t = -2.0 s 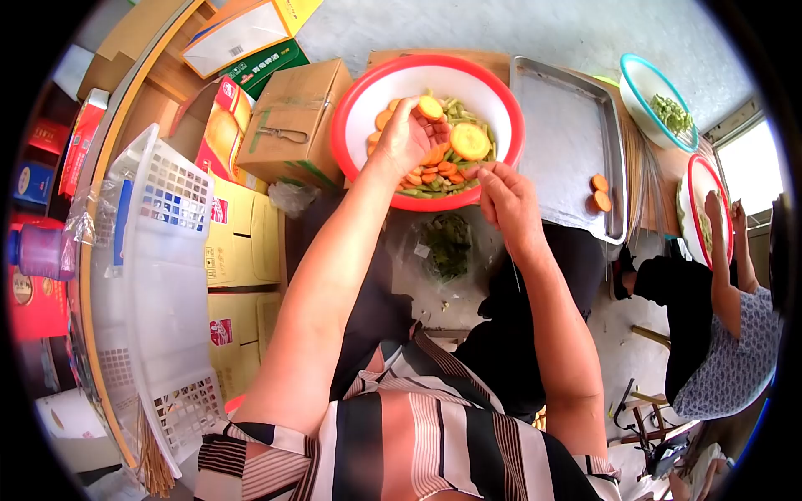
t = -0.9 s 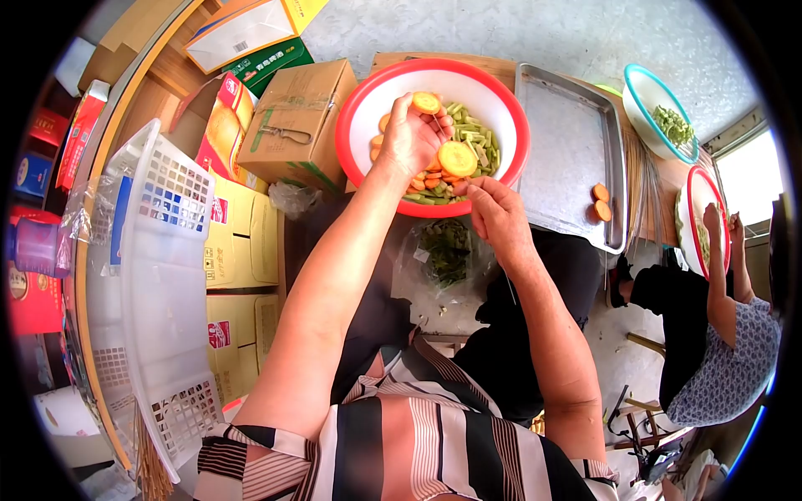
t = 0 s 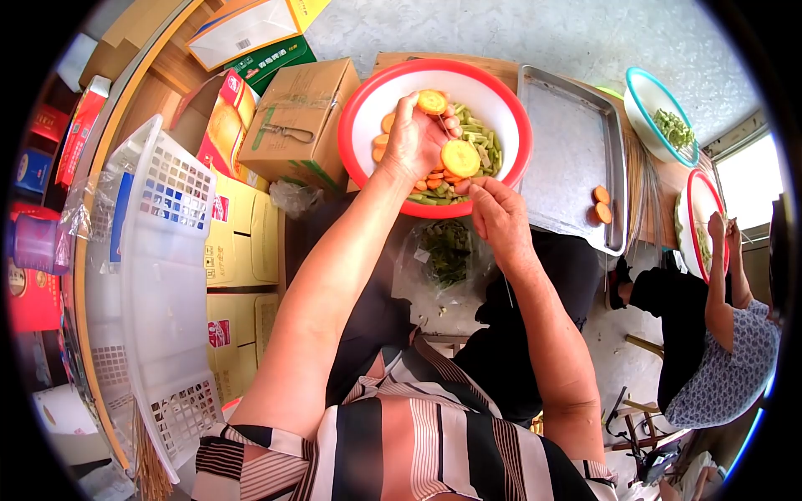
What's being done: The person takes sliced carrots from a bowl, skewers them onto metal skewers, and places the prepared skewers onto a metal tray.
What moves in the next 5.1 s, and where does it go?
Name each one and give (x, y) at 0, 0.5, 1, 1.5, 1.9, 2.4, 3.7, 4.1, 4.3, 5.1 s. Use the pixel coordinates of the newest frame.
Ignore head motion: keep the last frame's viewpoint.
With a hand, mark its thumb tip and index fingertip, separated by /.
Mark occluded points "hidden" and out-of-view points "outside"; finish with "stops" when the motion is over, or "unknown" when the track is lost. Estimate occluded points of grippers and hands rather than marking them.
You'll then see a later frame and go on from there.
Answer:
metal skewer: (475, 188) (473, 184) (464, 183) (460, 187) (461, 187) (461, 188) (463, 181) (463, 171) stops
large carrot slice: (460, 158) (461, 152) (451, 150) (446, 157) (447, 156) (447, 156) (452, 150) (455, 140) stops
carrot slice: (432, 101) (443, 110) (427, 101) (415, 97) (414, 97) (414, 97) (432, 111) (443, 108) (435, 107) (431, 109)
left hand: (419, 92)/(447, 100) (430, 97)/(458, 108) (407, 92)/(440, 97) (401, 89)/(432, 92) (398, 87)/(431, 93) (398, 87)/(431, 94) (427, 102)/(453, 112) (431, 99)/(461, 107) (445, 104)/(456, 103) (430, 102)/(452, 107)
right hand: (475, 187)/(461, 196) (474, 181)/(458, 187) (464, 179)/(449, 184) (460, 185)/(445, 192) (461, 184)/(446, 191) (461, 185)/(445, 192) (465, 177)/(451, 182) (463, 169)/(454, 171) (460, 172)/(452, 175) (458, 173)/(447, 181)

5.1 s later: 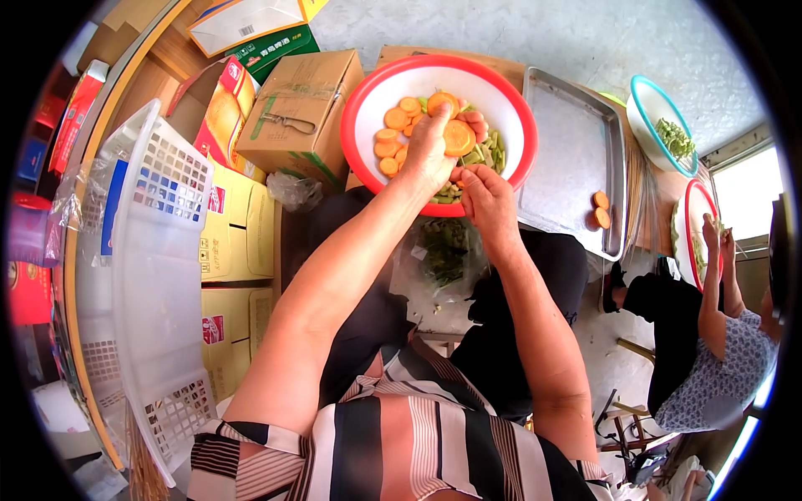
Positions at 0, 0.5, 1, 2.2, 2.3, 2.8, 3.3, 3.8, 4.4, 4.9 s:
metal skewer: (467, 175) (580, 150) (593, 226) (587, 234) stops
large carrot slice: (457, 138) (575, 112) (588, 204) stops
carrot slice: (442, 106) (567, 77) (584, 188) stops
metal skewer: hidden hidden hidden hidden hidden hidden hidden (626, 251) (639, 252) (479, 188)
left hand: (442, 99)/(463, 105) (426, 89)/(454, 97) (442, 92)/(473, 104) (461, 108)/(486, 122) (467, 109)/(491, 125) (480, 113)/(503, 130) (479, 115)/(501, 132) unknown
right hand: (466, 173)/(455, 180) (579, 154)/(566, 155) (588, 221)/(585, 223) (638, 268)/(636, 269) (633, 263)/(632, 266) (623, 255)/(623, 260) (628, 256)/(628, 259) (622, 257)/(622, 258) (648, 246)/(645, 253) (483, 195)/(485, 211)

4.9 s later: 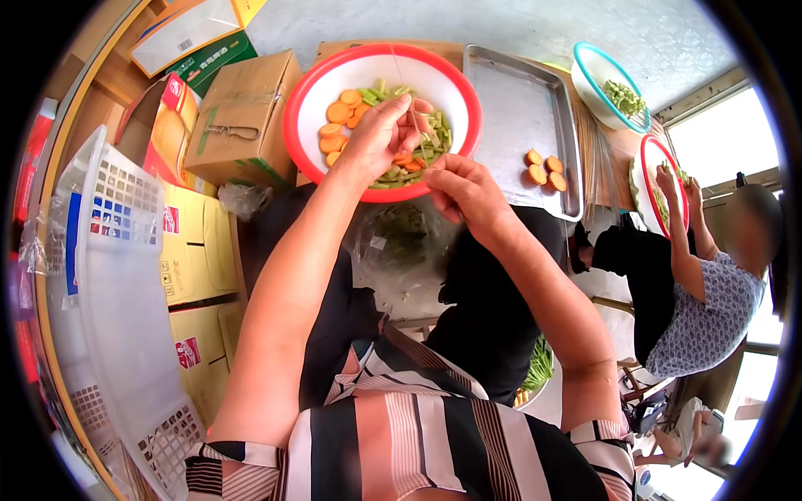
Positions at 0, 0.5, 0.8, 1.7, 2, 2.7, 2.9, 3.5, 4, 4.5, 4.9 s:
metal skewer: (426, 165) (429, 155) (467, 145) (465, 156) (427, 153) (426, 155) (426, 155) (425, 156) (425, 156) (417, 157) (408, 160)
large carrot slice: hidden hidden (377, 123) (392, 76) (363, 83) (365, 85) (365, 85) (367, 85) (372, 87) (381, 90) (370, 93)
left hand: (406, 94)/(425, 110) (432, 143)/(428, 166) (395, 132)/(387, 128) (377, 64)/(390, 71) (350, 73)/(380, 75) (355, 74)/(389, 79) (355, 74)/(389, 80) (357, 72)/(392, 80) (364, 73)/(394, 83) (360, 72)/(407, 81) (347, 81)/(393, 78)
right hand: (430, 171)/(435, 186) (449, 115)/(437, 118) (477, 104)/(465, 103) (458, 112)/(443, 117) (422, 137)/(404, 141) (420, 142)/(403, 142) (420, 143)/(402, 143) (419, 144)/(402, 143) (417, 144)/(402, 144) (412, 142)/(397, 142) (400, 143)/(386, 143)

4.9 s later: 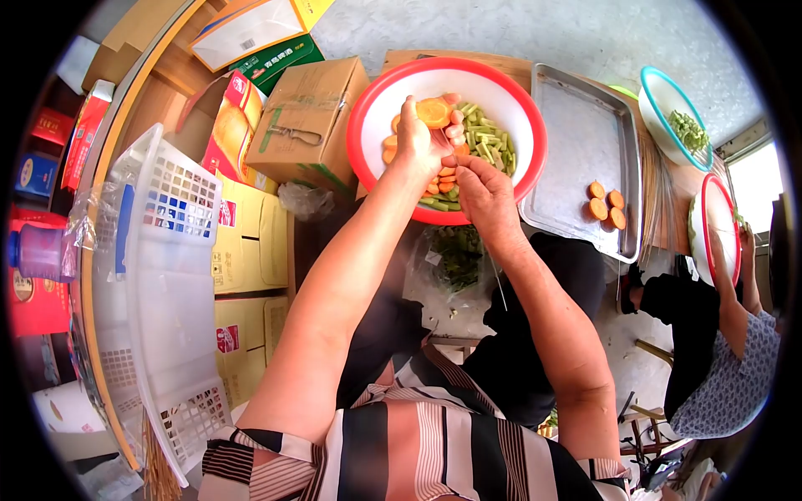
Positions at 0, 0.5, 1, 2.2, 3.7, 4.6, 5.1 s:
metal skewer: (466, 188) (464, 191) (470, 187) (473, 165) (501, 166) (474, 178) (473, 178)
large carrot slice: (434, 113) (430, 108) (440, 110) (457, 122) (485, 123) (453, 140) (451, 141)
carrot slice: hidden hidden hidden hidden (439, 85) (416, 87) (415, 88)
left hand: (411, 98)/(457, 99) (412, 95)/(453, 96) (425, 96)/(463, 100) (436, 103)/(478, 113) (426, 77)/(444, 81) (404, 78)/(429, 80) (402, 79)/(428, 79)
right hand: (460, 170)/(446, 168) (460, 172)/(443, 164) (464, 165)/(447, 159) (474, 156)/(461, 162) (505, 162)/(491, 169) (477, 175)/(464, 183) (476, 176)/(463, 183)

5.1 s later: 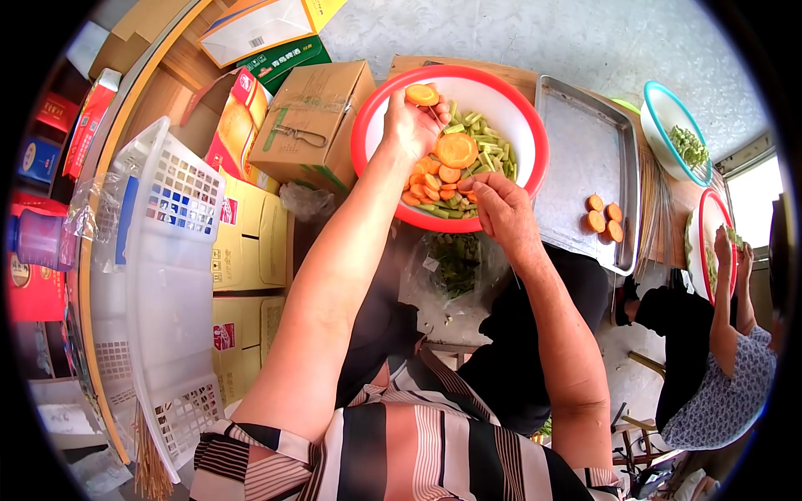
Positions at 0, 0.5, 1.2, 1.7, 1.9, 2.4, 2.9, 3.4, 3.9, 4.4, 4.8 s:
metal skewer: (476, 188) (476, 188) (474, 189) (475, 181) (475, 181) (473, 171) (473, 167) (604, 197) (610, 242) (603, 258) (603, 258)
large carrot slice: (456, 150) (456, 149) (455, 152) (458, 144) (457, 143) (459, 133) (462, 132) (599, 166) (606, 222) stops
carrot slice: (422, 95) (421, 95) (423, 95) (438, 102) (436, 101) (449, 101) (451, 99) (594, 139) (604, 205) stops
left hand: (410, 86)/(435, 87) (409, 86)/(436, 88) (410, 86)/(437, 87) (425, 92)/(450, 93) (425, 94)/(449, 94) (430, 92)/(462, 97) (452, 100)/(463, 99) (458, 103)/(470, 107) (465, 109)/(480, 115) (480, 119)/(492, 124) (502, 129)/(510, 134)
right hand: (479, 186)/(466, 192) (479, 185)/(466, 193) (475, 187)/(462, 193) (474, 180)/(460, 185) (473, 179)/(460, 183) (474, 168)/(464, 168) (474, 166)/(463, 166) (603, 198)/(596, 199) (608, 239)/(607, 244) (648, 269)/(647, 270) (648, 271)/(647, 272)

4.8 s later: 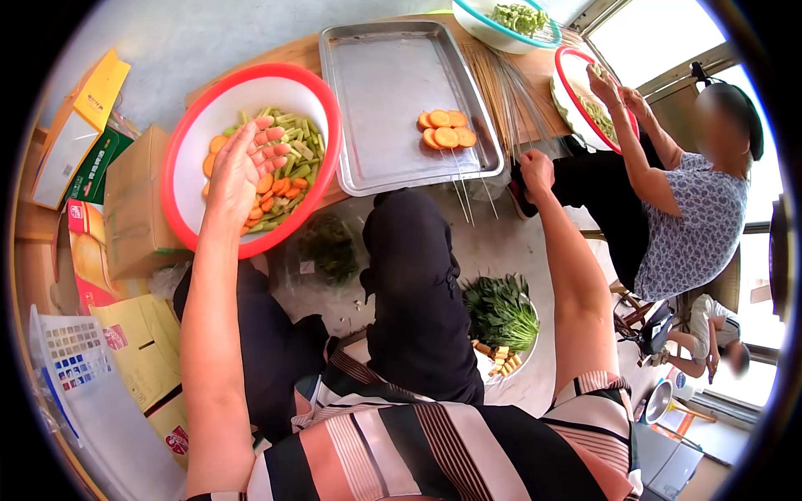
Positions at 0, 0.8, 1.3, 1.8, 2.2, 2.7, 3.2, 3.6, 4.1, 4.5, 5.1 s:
metal skewer: hidden (515, 139) (496, 121) (237, 203) (277, 177) (304, 160) (305, 159) (305, 194) (256, 209) stops
carrot slice: hidden hidden hidden hidden hidden hidden (262, 182) (218, 141) (194, 155) stops
left hand: (250, 126)/(269, 122) (257, 125)/(278, 123) (245, 130)/(266, 126) (218, 144)/(234, 148) (255, 181)/(266, 195) (237, 177)/(238, 173) (263, 182)/(260, 170) (208, 131)/(218, 130) (165, 147)/(201, 138) stops
right hand: (523, 157)/(523, 158) (520, 146)/(522, 147) (504, 106)/(504, 119) (247, 205)/(256, 226) (287, 131)/(274, 140) (303, 119)/(285, 115) (303, 120)/(285, 121) (274, 151)/(261, 157) (242, 201)/(232, 204) stops

